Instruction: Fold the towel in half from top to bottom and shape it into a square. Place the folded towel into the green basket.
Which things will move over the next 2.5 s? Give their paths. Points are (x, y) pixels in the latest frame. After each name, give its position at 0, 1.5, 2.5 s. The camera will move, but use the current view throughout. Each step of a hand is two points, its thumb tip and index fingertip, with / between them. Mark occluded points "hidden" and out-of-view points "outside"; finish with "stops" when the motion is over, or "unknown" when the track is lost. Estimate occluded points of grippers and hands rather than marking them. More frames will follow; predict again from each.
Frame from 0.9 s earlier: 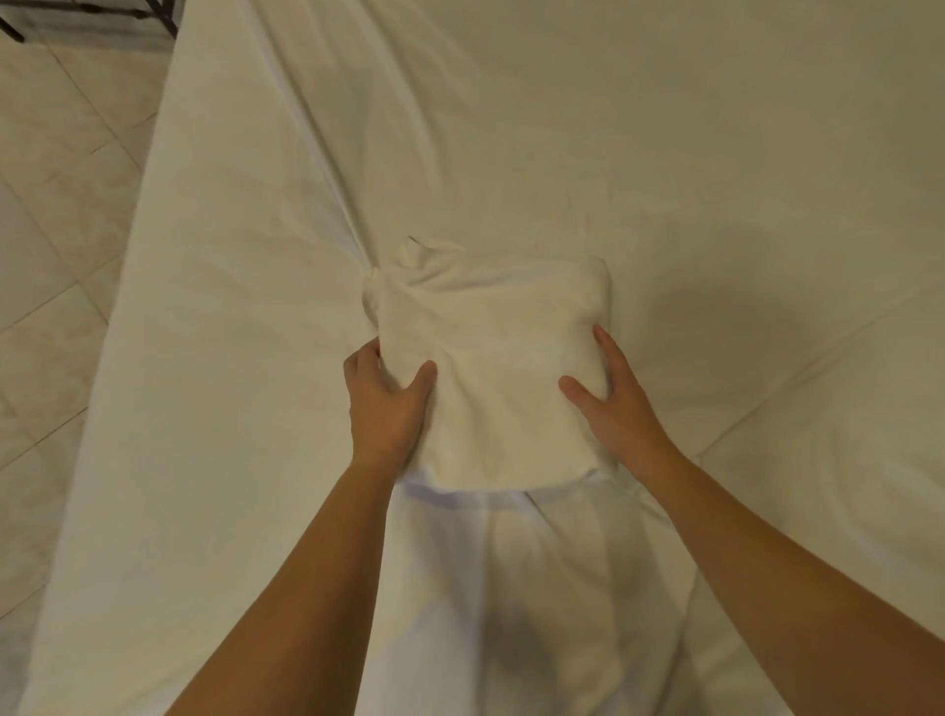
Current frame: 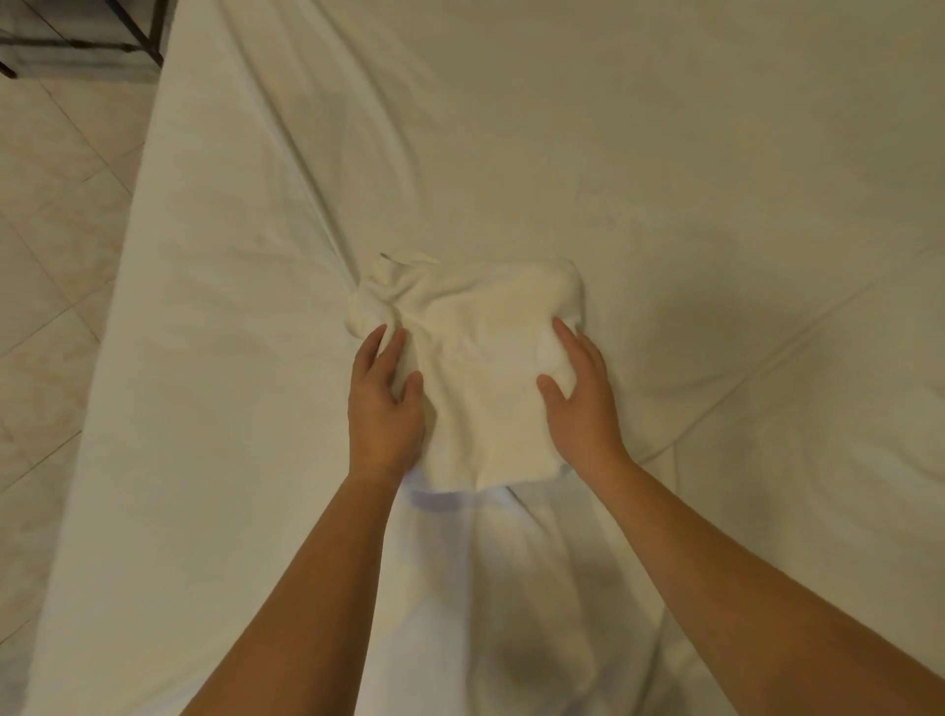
folded white towel: (480, 373) outside outside
left hand: (412, 375)/(398, 332) outside outside
right hand: (547, 376)/(560, 323) outside outside

